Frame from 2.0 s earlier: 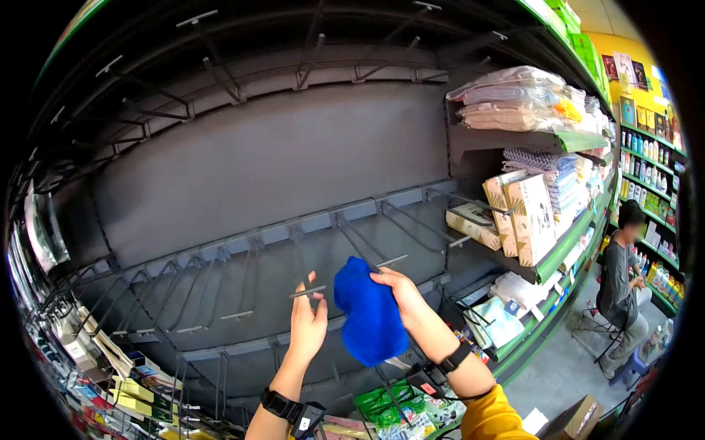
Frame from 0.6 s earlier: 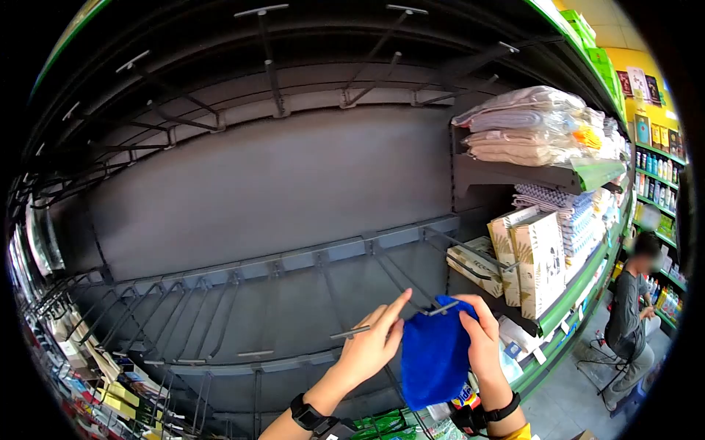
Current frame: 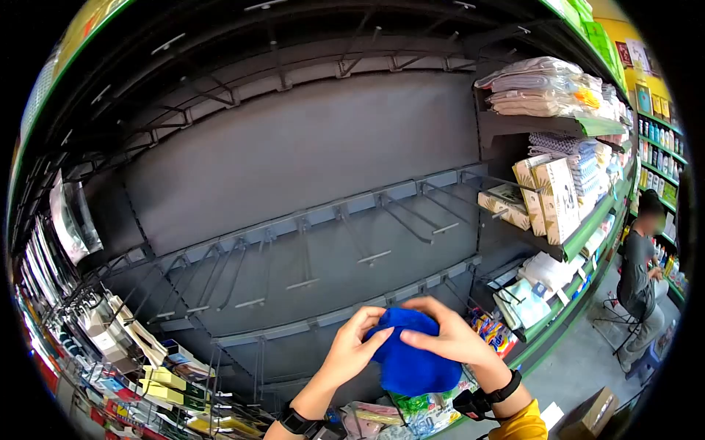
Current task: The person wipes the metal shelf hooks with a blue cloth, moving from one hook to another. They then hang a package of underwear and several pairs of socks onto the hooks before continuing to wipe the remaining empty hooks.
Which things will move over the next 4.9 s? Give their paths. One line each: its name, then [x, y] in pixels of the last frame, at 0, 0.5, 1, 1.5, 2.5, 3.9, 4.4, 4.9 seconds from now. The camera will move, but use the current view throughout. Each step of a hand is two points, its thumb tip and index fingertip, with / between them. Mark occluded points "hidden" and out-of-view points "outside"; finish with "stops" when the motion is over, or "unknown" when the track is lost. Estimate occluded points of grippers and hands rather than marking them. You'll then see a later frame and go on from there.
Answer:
blue cloth: [416, 354] [388, 291] [358, 197] [337, 195] [356, 194] [407, 298] [355, 236] [362, 245]
left hand: [389, 327]/[384, 311] [363, 280]/[347, 251] [361, 249]/[360, 230] [359, 250]/[360, 230] [354, 245]/[352, 218] [358, 256]/[351, 229] [343, 263]/[331, 236] [354, 266]/[341, 242]
right hand: [401, 334]/[397, 315] [383, 251]/[381, 246] [363, 190]/[367, 167] [340, 196]/[334, 188] [369, 204]/[362, 187] [426, 267]/[416, 254] [361, 214]/[349, 209] [363, 221]/[353, 221]

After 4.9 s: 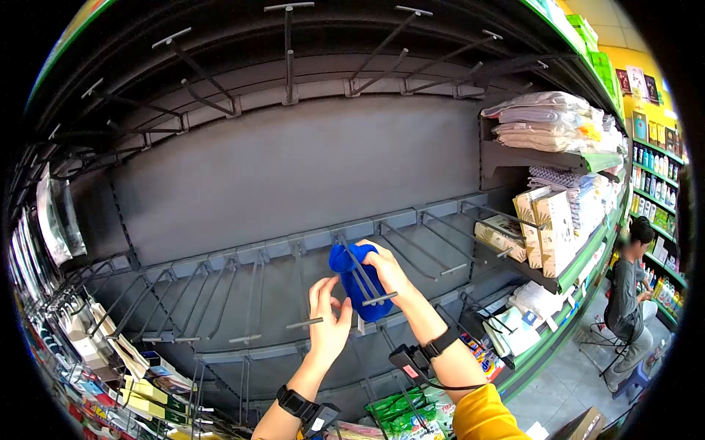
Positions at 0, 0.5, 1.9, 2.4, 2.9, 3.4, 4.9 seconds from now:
blue cloth: [358, 279] [375, 312] [368, 264] [360, 241] [375, 317] [331, 351] [296, 236]
left hand: [348, 300]/[336, 274] [352, 311]/[339, 288] [365, 303]/[364, 281] [363, 302]/[363, 278] [366, 315]/[352, 281] [297, 367]/[295, 349] [310, 312]/[307, 292]
right hand: [361, 254]/[350, 254] [382, 285]/[370, 281] [375, 253]/[374, 235] [367, 233]/[371, 210] [375, 283]/[369, 278] [348, 315]/[340, 311] [316, 240]/[299, 222]

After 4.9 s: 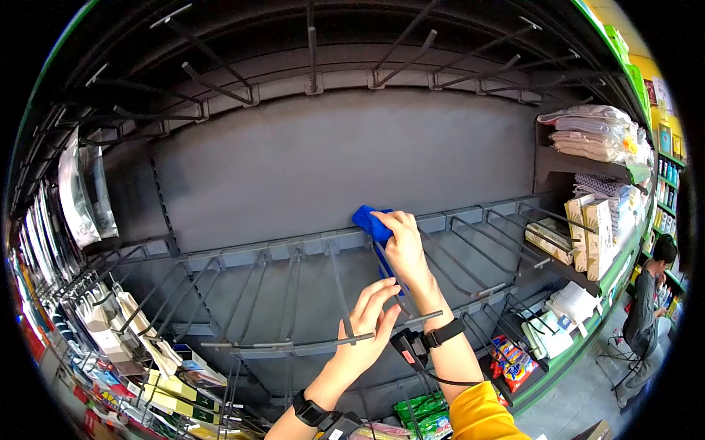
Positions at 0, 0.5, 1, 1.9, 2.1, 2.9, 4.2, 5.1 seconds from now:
blue cloth: [373, 227] [374, 230] [391, 251] [395, 290] [402, 311] [438, 352] [418, 317] [427, 347]
left hand: [394, 306]/[394, 285] [394, 305]/[394, 284] [392, 305]/[393, 285] [394, 331]/[381, 297] [383, 340]/[365, 309] [409, 337]/[398, 304] [402, 333]/[390, 310] [400, 339]/[390, 314]
right hand: [394, 231]/[378, 212] [386, 233]/[370, 221] [401, 259]/[395, 237] [398, 269]/[388, 261] [410, 294]/[400, 278] [462, 326]/[458, 306] [436, 292]/[415, 276] [443, 353]/[441, 317]

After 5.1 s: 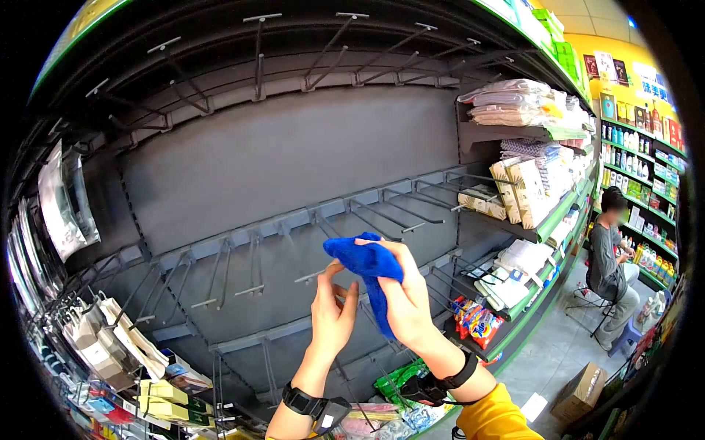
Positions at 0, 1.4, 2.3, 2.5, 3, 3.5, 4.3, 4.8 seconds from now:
blue cloth: [369, 271] [325, 404] [381, 406] [378, 407] [336, 434] outside [330, 397] [320, 264]
left hand: [353, 286]/[340, 265] [285, 390]/[291, 387] [367, 417]/[348, 393] [367, 419]/[354, 397] [311, 407]/[316, 402] outside/[300, 419] [319, 384]/[304, 356] [315, 291]/[308, 267]
right hand: [384, 275]/[374, 245] [343, 385]/[332, 370] [386, 387]/[371, 375] [387, 389]/[372, 378] [361, 420]/[341, 416] outside/[298, 426] [337, 384]/[337, 371] [314, 279]/[318, 252]

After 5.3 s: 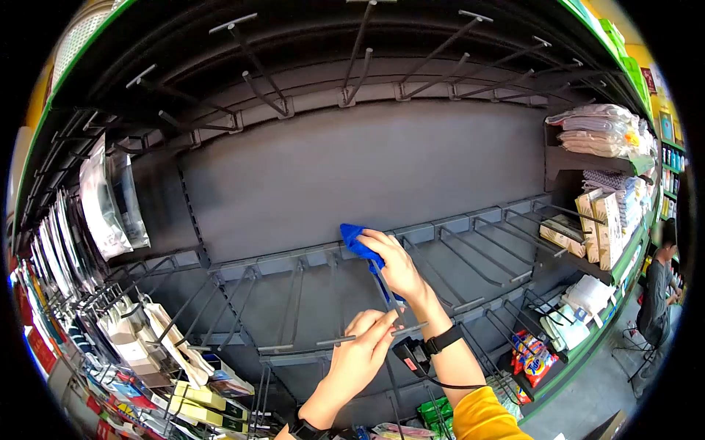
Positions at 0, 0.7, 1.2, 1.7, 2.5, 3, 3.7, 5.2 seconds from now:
blue cloth: [362, 247] [371, 254] [369, 254] [386, 296] [420, 367] [374, 282] [398, 348] [464, 352]
left hand: [388, 331]/[400, 309] [390, 331]/[397, 308] [390, 331]/[400, 308] [395, 348]/[372, 309] [392, 350]/[386, 311] [391, 349]/[389, 319] [383, 357]/[370, 329] [424, 299]/[408, 262]
right hand: [372, 256]/[360, 236] [381, 253]/[385, 225] [378, 257]/[369, 239] [391, 301]/[378, 274] [422, 343]/[424, 319] [379, 272]/[369, 256] [398, 335]/[390, 312] [464, 338]/[453, 305]

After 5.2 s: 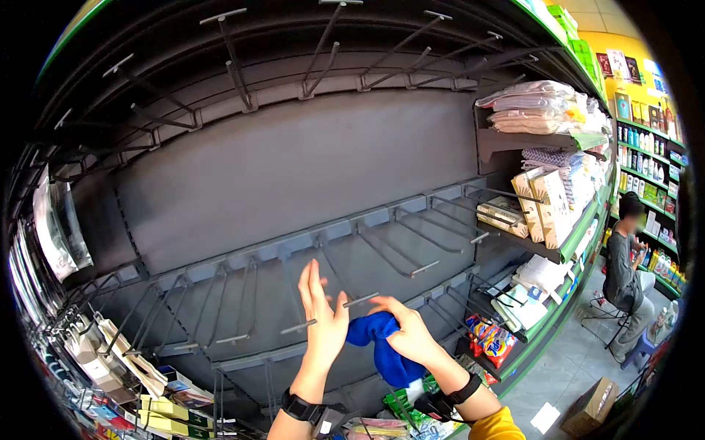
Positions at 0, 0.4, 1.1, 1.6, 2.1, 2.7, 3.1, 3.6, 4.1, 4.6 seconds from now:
blue cloth: [387, 345] [365, 326] [357, 321] [336, 343] [310, 339] [315, 340] [328, 351] [334, 376] [299, 339] [263, 269]
left hand: [339, 294]/[316, 259] [325, 268]/[326, 233] [334, 259]/[332, 237] [302, 290]/[284, 279] [295, 277]/[285, 248] [299, 276]/[292, 249] [306, 281]/[288, 247] [301, 331]/[291, 313] [263, 332]/[249, 309] [257, 331]/[254, 319]
right hand: [385, 331]/[368, 299] [358, 310]/[348, 248] [356, 296]/[341, 253] [341, 336]/[327, 277] [302, 315]/[286, 277] [304, 311]/[294, 274] [327, 336]/[314, 275] [340, 363]/[322, 339] [303, 308]/[296, 311] [262, 259]/[270, 246]

